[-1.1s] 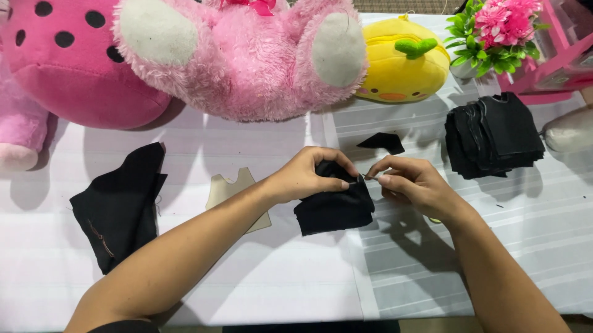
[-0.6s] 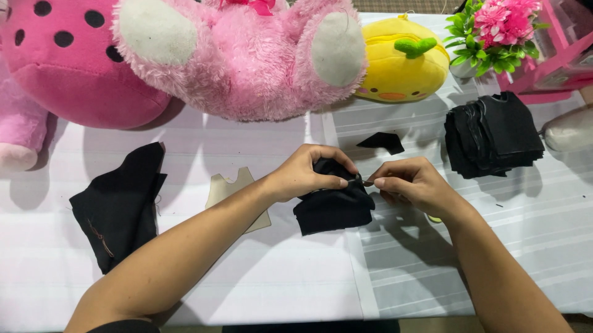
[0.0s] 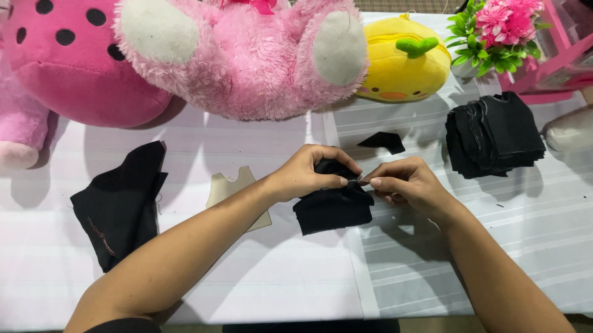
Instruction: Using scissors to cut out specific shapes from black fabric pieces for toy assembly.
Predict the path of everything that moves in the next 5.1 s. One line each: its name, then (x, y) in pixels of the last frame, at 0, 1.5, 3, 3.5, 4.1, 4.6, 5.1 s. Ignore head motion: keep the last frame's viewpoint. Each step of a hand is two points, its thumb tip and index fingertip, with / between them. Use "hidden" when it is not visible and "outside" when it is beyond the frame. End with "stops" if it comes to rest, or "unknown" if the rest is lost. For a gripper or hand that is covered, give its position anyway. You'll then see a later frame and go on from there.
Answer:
black fabric piece: (334, 202) (350, 189) (342, 209) (345, 210) (347, 205) (348, 203) (361, 176)
small thread snip scissors: (370, 182) (405, 174) (390, 172) (395, 170) (395, 167) (397, 168) (418, 154)
left hand: (347, 181)/(359, 169) (350, 188)/(350, 181) (348, 186)/(352, 175) (348, 182)/(348, 172) (348, 172)/(354, 139) (354, 178)/(348, 138) (347, 154)/(342, 112)
right hand: (370, 179)/(365, 190) (380, 185)/(386, 189) (361, 199)/(387, 182) (362, 185)/(392, 180) (361, 185)/(390, 181) (363, 185)/(396, 186) (383, 163)/(416, 167)

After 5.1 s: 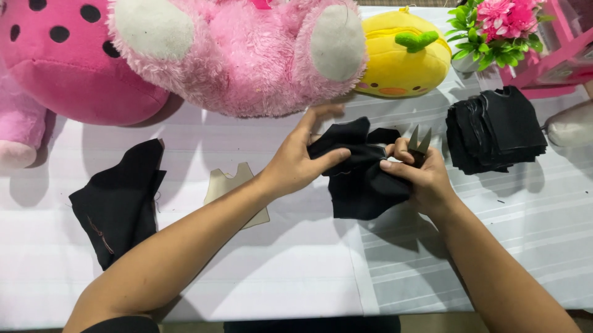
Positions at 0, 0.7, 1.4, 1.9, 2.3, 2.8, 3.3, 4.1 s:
black fabric piece: (359, 173) (362, 180) (339, 184) (333, 171) (336, 172) (330, 173) stops
small thread snip scissors: (417, 151) (414, 151) (403, 160) (409, 155) (392, 167) (376, 171) stops
left hand: (345, 151)/(339, 109) (352, 171)/(367, 130) (345, 166)/(364, 164) (346, 163)/(358, 149) (345, 158)/(355, 144) (348, 159)/(354, 138) (349, 158)/(356, 132) (349, 159)/(356, 131)
right hand: (382, 160)/(415, 164) (377, 167)/(411, 167) (366, 176)/(396, 178) (390, 146)/(392, 171) (398, 151)/(373, 163) (374, 161)/(361, 174) (372, 161)/(358, 166) (370, 161)/(355, 164)

